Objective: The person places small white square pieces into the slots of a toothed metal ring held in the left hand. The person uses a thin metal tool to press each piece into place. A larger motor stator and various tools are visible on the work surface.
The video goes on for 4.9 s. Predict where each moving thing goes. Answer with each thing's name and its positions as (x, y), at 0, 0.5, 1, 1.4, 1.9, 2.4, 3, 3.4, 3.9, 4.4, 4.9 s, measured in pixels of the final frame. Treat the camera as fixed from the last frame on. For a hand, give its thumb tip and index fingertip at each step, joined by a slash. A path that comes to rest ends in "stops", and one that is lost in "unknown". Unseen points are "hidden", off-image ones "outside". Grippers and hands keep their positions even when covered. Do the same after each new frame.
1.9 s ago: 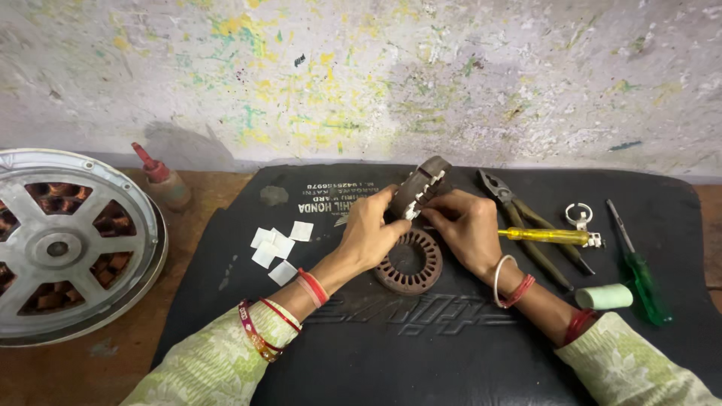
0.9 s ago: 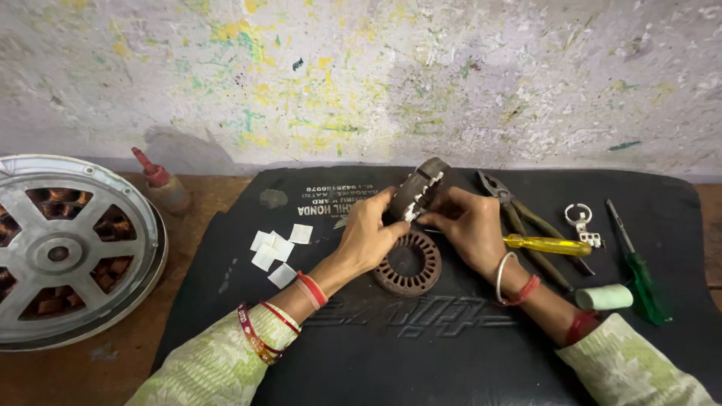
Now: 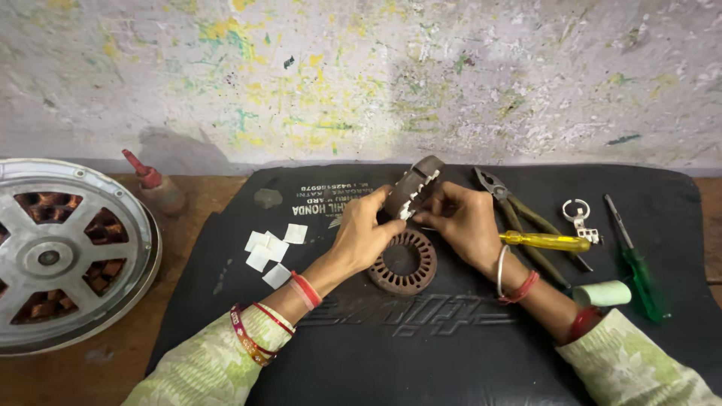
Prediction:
yellow-handled tester screwdriver: (528, 239) (528, 239) (528, 239) (528, 239) (528, 239) (528, 239) (528, 239) (528, 239) (528, 239) (528, 239) (504, 256)
small white square insulation piece: (296, 233) (296, 233) (296, 233) (296, 233) (296, 233) (296, 233) (296, 233) (296, 233) (291, 236) (288, 238) (391, 234)
small white square insulation piece: (421, 210) (420, 210) (418, 210) (413, 213) (405, 211) (405, 212) (404, 211) (406, 211) hidden hidden hidden
left hand: (403, 223)/(402, 197) (398, 223)/(392, 189) (400, 220)/(396, 186) (388, 211)/(383, 178) (398, 204)/(376, 170) (396, 210)/(382, 180) (393, 213)/(384, 178) (399, 214)/(391, 175) (386, 192)/(358, 146) (290, 238)/(293, 224) (392, 223)/(387, 217)
right hand: (418, 217)/(440, 214) (425, 216)/(441, 205) (431, 215)/(460, 202) (417, 217)/(436, 176) (414, 218)/(441, 172) (415, 217)/(443, 174) (417, 215)/(444, 173) (420, 213)/(443, 172) (420, 212)/(439, 171) (417, 212)/(433, 173) (438, 227)/(462, 210)

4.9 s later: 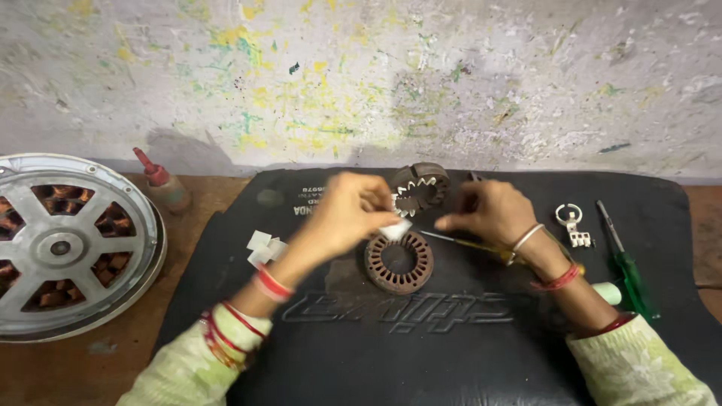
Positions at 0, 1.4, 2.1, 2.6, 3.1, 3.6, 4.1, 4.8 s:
yellow-handled tester screwdriver: (505, 254) (543, 236) (533, 235) (532, 236) (536, 234) (531, 238) stops
small white square insulation piece: (395, 229) (429, 243) stops
left hand: (395, 221)/(390, 215) (415, 255)/(422, 245) (412, 255)/(411, 253) (413, 258)/(412, 254) (411, 255)/(411, 249) (410, 258)/(413, 253) (410, 257)/(413, 252) (412, 253)/(413, 251)
right hand: (440, 226)/(464, 210) (443, 239)/(446, 234) (440, 247)/(450, 247) (444, 261)/(448, 257) (445, 240)/(443, 234) (440, 242)/(441, 236) (440, 240)/(442, 233) (439, 256)/(449, 254)

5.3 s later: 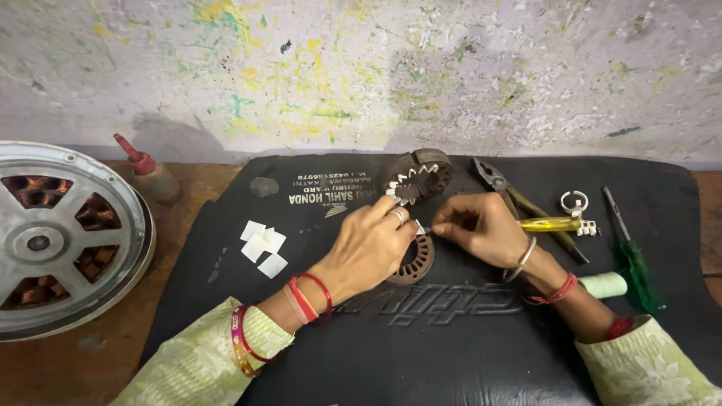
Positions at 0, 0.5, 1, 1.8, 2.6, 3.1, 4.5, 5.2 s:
yellow-handled tester screwdriver: (532, 226) (538, 226) (532, 230) (535, 251) (548, 231) (535, 235) stops
small white square insulation piece: (420, 229) hidden hidden hidden (420, 238) (418, 240) stops
left hand: (408, 239)/(413, 225) (408, 216)/(406, 214) (409, 212)/(409, 209) (410, 241)/(415, 234) (408, 249)/(409, 245) (408, 249)/(405, 247) (407, 249)/(401, 248) (409, 246)/(419, 233)
right hand: (440, 231)/(440, 226) (443, 243)/(434, 218) (427, 282)/(417, 210) (453, 266)/(450, 227) (449, 224)/(451, 219) (433, 239)/(447, 239) (438, 231)/(450, 230) (441, 225)/(452, 222)

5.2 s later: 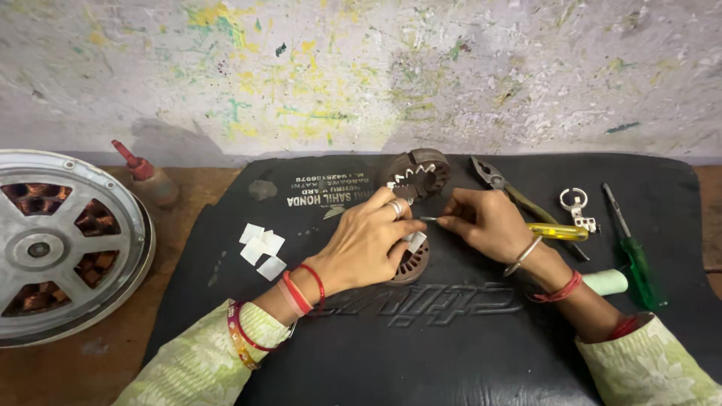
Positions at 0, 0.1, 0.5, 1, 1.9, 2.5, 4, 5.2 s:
yellow-handled tester screwdriver: (540, 230) (540, 229) (543, 230) (542, 230) (536, 228) (538, 229) (543, 246) (548, 261)
small white square insulation piece: (416, 240) (417, 242) (424, 229) (419, 238) (418, 236) (419, 239) (421, 227) (426, 218)
left hand: (410, 244)/(419, 229) (410, 242)/(416, 232) (414, 231)/(409, 226) (407, 245)/(413, 233) (400, 251)/(406, 246) (403, 251)/(405, 247) (412, 222)/(412, 216) (424, 235)/(422, 213)
right hand: (442, 222)/(453, 219) (442, 223)/(453, 218) (442, 221)/(451, 216) (443, 217)/(454, 216) (437, 237)/(450, 238) (440, 231)/(456, 231) (434, 238)/(430, 207) (443, 229)/(439, 223)

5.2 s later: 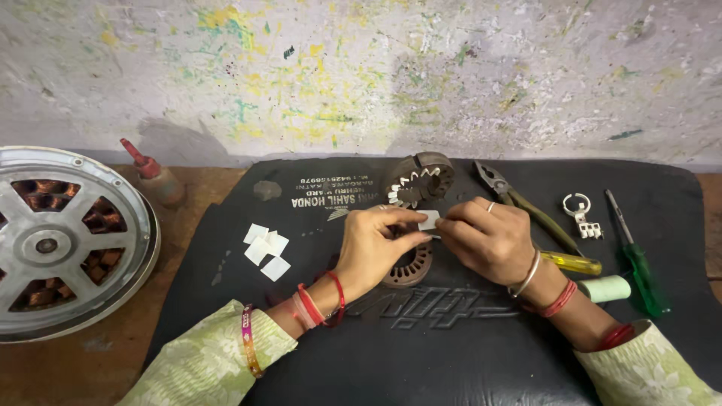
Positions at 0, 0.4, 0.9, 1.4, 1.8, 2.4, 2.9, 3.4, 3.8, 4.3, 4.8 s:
left hand: (426, 237)/(424, 215) (424, 235)/(423, 213) (425, 234)/(420, 225) (423, 236)/(419, 228) (424, 234)/(419, 227) (424, 233)/(420, 226) (424, 233)/(423, 218) (422, 231)/(422, 224) (422, 231)/(421, 224) (419, 226)/(405, 221) (422, 230)/(406, 228)
right hand: (445, 232)/(441, 225) (447, 232)/(441, 225) (442, 235)/(440, 225) (437, 236)/(437, 226) (433, 240)/(436, 213) (434, 241)/(432, 221) (438, 232)/(439, 218) (435, 238)/(433, 216) (435, 240)/(434, 222) (433, 239)/(434, 213) (435, 233)/(437, 225)

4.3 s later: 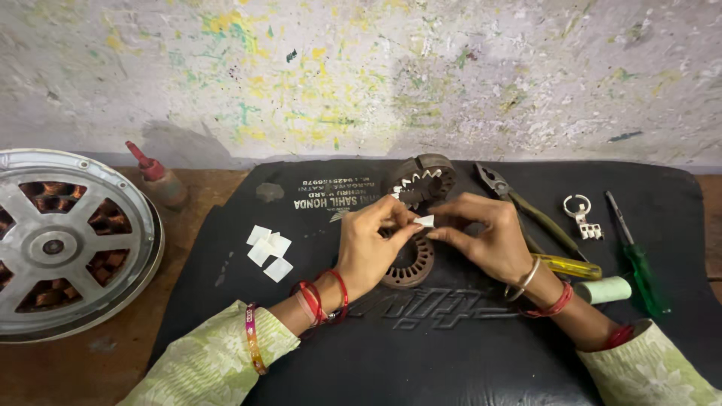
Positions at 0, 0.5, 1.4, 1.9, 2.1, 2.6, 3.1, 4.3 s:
toothed metal stator ring with white inserts: (422, 182) (422, 182) (422, 182) (422, 182) (422, 182) (440, 203) (439, 210) (438, 210)
small white square insulation piece: (425, 221) (427, 228) (428, 224) (431, 234) (431, 234) (432, 225) hidden hidden
left hand: (418, 223)/(404, 218) (421, 227)/(405, 225) (424, 235)/(421, 220) (394, 235)/(370, 205) (394, 221)/(370, 191) (410, 228)/(412, 190) (416, 232)/(415, 199) (422, 240)/(424, 211)
right hand: (432, 236)/(432, 210) (434, 230)/(436, 222) (437, 231)/(437, 223) (440, 240)/(442, 235) (438, 239)/(441, 235) (440, 229)/(440, 224) (443, 231)/(445, 225) (442, 231)/(445, 226)

